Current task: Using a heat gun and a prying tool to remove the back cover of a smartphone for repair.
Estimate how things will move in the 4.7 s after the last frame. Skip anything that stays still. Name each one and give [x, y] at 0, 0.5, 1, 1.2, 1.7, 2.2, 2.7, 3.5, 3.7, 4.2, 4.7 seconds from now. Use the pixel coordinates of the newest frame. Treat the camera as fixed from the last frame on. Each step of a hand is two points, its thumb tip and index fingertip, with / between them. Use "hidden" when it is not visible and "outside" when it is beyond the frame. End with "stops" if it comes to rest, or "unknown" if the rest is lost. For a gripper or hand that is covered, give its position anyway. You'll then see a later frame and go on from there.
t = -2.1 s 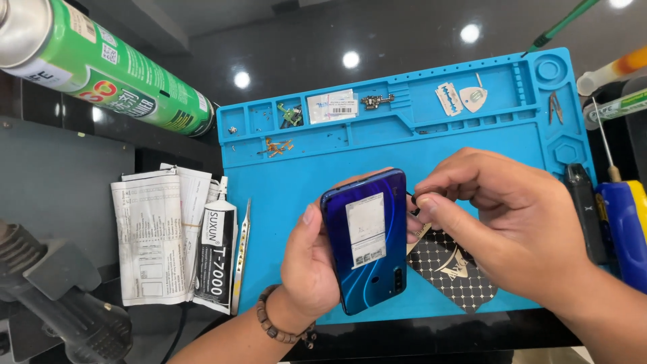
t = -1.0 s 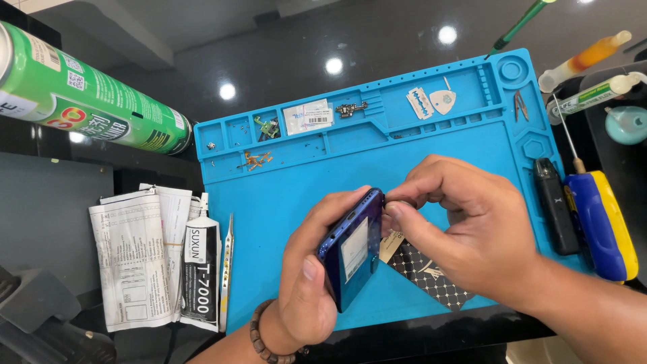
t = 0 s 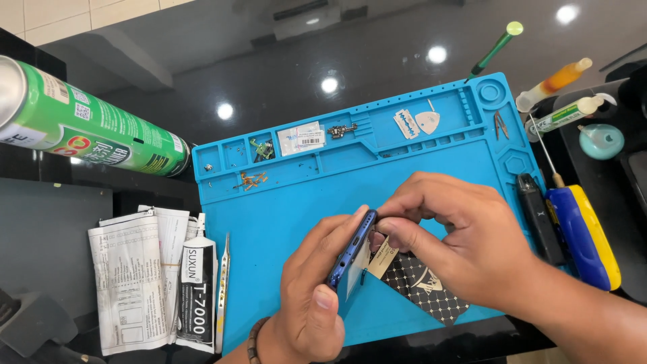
blue smartphone: [353, 255] [354, 263] [355, 267] [353, 264] [353, 267] [355, 271] [349, 267] [351, 272] [352, 271] [356, 266] [343, 287]
metal prying tool: hidden hidden hidden [398, 214] [396, 216] [406, 213] [415, 210] [414, 219] [414, 222] [414, 229] [385, 240]
left hand: [323, 290]/[363, 213] [317, 280]/[369, 215] [318, 267]/[376, 216] [316, 256]/[372, 210] [315, 257]/[374, 215] [324, 249]/[386, 232] [315, 239]/[375, 215] [325, 238]/[383, 232] [326, 236]/[383, 235] [360, 288]/[383, 224] [319, 314]/[376, 232]
right hand: [384, 223]/[381, 226] [387, 222]/[385, 217] [387, 228]/[387, 219] [389, 226]/[385, 186] [396, 221]/[397, 213] [402, 229]/[399, 219] [395, 224]/[401, 217] [400, 224]/[407, 222] [400, 227]/[409, 222] [408, 235]/[410, 222] [392, 238]/[395, 230]

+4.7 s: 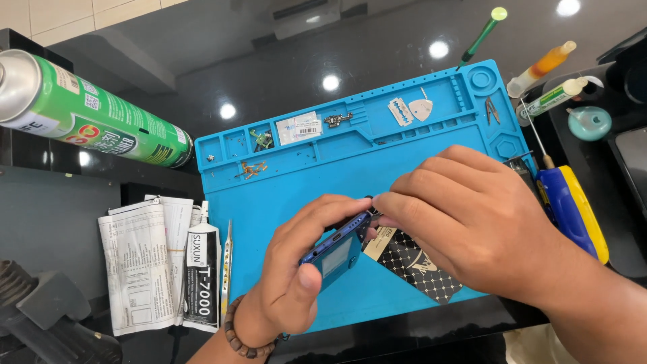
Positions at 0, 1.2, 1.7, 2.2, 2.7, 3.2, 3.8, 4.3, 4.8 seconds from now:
blue smartphone: [334, 253] [338, 267] [334, 260] [313, 242] [309, 241] [311, 240] [309, 243] [314, 253] [318, 244]
metal prying tool: [374, 213] [461, 170] [409, 146] [364, 116] [358, 116] [366, 164] [358, 178] [350, 178] [375, 209]
black and gold plastic card: [412, 259] [412, 259] [412, 259] [396, 251] [386, 242] [396, 255] stops
left hand: [309, 271]/[366, 206] [315, 250]/[376, 216] [293, 210]/[355, 191] [263, 215]/[324, 179] [258, 219]/[319, 179] [266, 214]/[329, 179] [261, 220]/[330, 181] [273, 245]/[345, 197] [278, 255]/[346, 198]
right hand: [380, 210]/[383, 204] [383, 217]/[380, 215] [361, 198]/[367, 163] [374, 264]/[385, 198] [371, 261]/[367, 183] [364, 201]/[379, 146] [358, 193]/[355, 158] [359, 182]/[358, 174] [368, 209]/[364, 202]

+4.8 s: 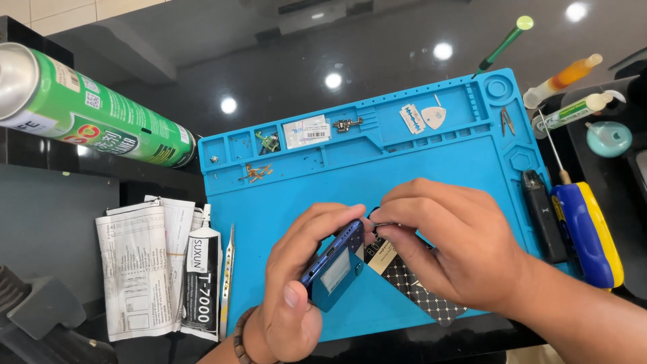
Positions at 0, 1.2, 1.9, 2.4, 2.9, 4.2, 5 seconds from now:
blue smartphone: [335, 266] [353, 262] [352, 260] [343, 260] [348, 261] [359, 264] [353, 258]
metal prying tool: [392, 225] hidden hidden [401, 213] [404, 215] hidden [392, 218]
left hand: [294, 281]/[363, 213] [336, 313]/[368, 212] [333, 307]/[369, 208] [306, 280]/[359, 200] [313, 289]/[361, 202] [347, 317]/[369, 209] [320, 294]/[374, 209]
right hand: [385, 225]/[380, 217] [388, 233]/[387, 220] [400, 228]/[386, 218] [391, 217]/[382, 210] [379, 217]/[378, 218] [385, 224]/[386, 220] [392, 221]/[390, 215]

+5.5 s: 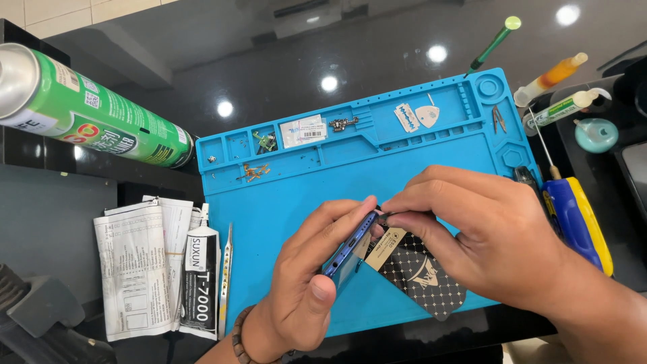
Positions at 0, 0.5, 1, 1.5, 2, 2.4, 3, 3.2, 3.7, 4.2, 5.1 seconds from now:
blue smartphone: [350, 250] [351, 255] [347, 268] [343, 266] [345, 268] [348, 272] [338, 268] [342, 267] [347, 258] [350, 251] [319, 286]
metal prying tool: [386, 215] [394, 214] [402, 213] [411, 212] [410, 218] [401, 210] [392, 201] [394, 206] [466, 214] [478, 226] [430, 206]
black and gold plastic card: [412, 267] [412, 267] [412, 267] [412, 267] [412, 267] [412, 267] [412, 267] [412, 267] [412, 267] [412, 267] [399, 264]
left hand: [321, 281]/[371, 204] [326, 287]/[373, 204] [314, 288]/[374, 209] [300, 275]/[368, 203] [299, 259]/[373, 209] [314, 251]/[381, 219] [298, 202]/[373, 204] [302, 211]/[379, 209] [332, 260]/[339, 231] [343, 257]/[353, 249] [334, 248]/[338, 249]
right hand: [392, 216]/[388, 211] [408, 217]/[387, 215] [394, 222]/[390, 222] [384, 216]/[381, 216] [386, 226]/[382, 227] [398, 233]/[386, 223] [388, 209]/[394, 203] [388, 212]/[400, 210] [385, 231]/[411, 232] [381, 241]/[401, 239] [386, 274]/[415, 238]

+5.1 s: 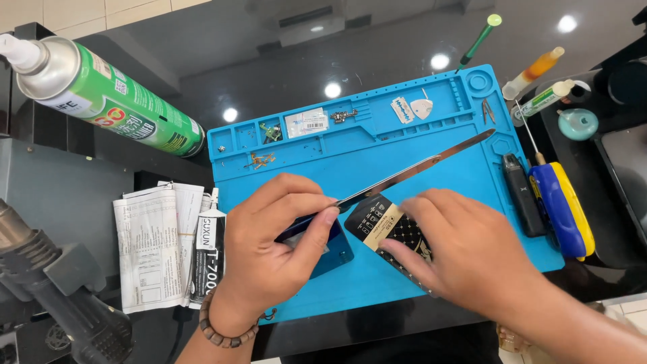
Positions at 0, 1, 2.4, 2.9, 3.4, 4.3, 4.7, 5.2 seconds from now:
metal prying tool: [414, 170] [415, 171] [421, 185] [424, 187] [424, 186] [433, 199] [435, 188] [433, 181]
black and gold plastic card: [392, 236] [394, 241] [403, 250] [422, 167] [377, 220] [370, 205] stops
left hand: [332, 207]/[335, 210] [326, 207]/[333, 209] [331, 217]/[336, 216] [330, 219]/[336, 218] [332, 217]/[325, 219] [330, 216]/[325, 218] [324, 215]/[323, 227] [331, 220]/[329, 202]
right hand: [380, 245]/[406, 211] [388, 266]/[379, 199] [403, 257]/[393, 213] [407, 181]/[409, 190] [367, 217]/[362, 216] [359, 246]/[347, 188] [373, 211]/[386, 207] [379, 205]/[385, 202]

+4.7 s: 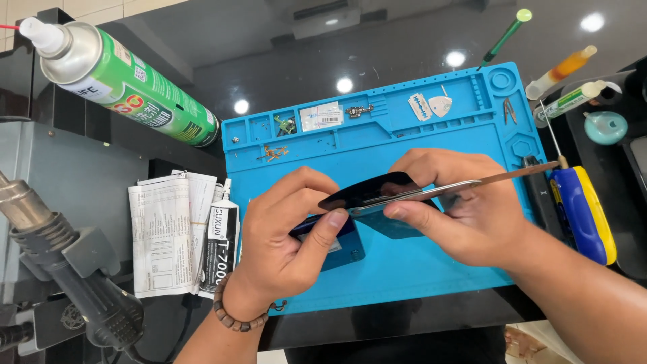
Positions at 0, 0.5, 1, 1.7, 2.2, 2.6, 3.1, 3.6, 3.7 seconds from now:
blue smartphone: [332, 239] [329, 236] [329, 239] [335, 238] [325, 245] [325, 248] [316, 240] [307, 234] [309, 236]
metal prying tool: [455, 187] [453, 181] [463, 178] [477, 86] [446, 89] [441, 109] stops
black and gold plastic card: [382, 202] [384, 204] [385, 202] [387, 200] [383, 205] [382, 206] [374, 186] [363, 164] [363, 164]
left hand: [341, 210]/[338, 223] [347, 215]/[345, 198] [341, 208]/[342, 209] [338, 203]/[339, 205] [336, 211]/[337, 210] [333, 211]/[336, 204] [322, 191]/[331, 193] [278, 161]/[322, 167] [276, 158]/[322, 167]
right hand: [389, 209]/[403, 204] [396, 203]/[402, 200] [415, 196]/[409, 189] [457, 106]/[461, 108] [455, 84]/[451, 78] [454, 103]/[450, 102] [426, 146]/[388, 123] [356, 150]/[348, 151] [356, 153]/[348, 154]

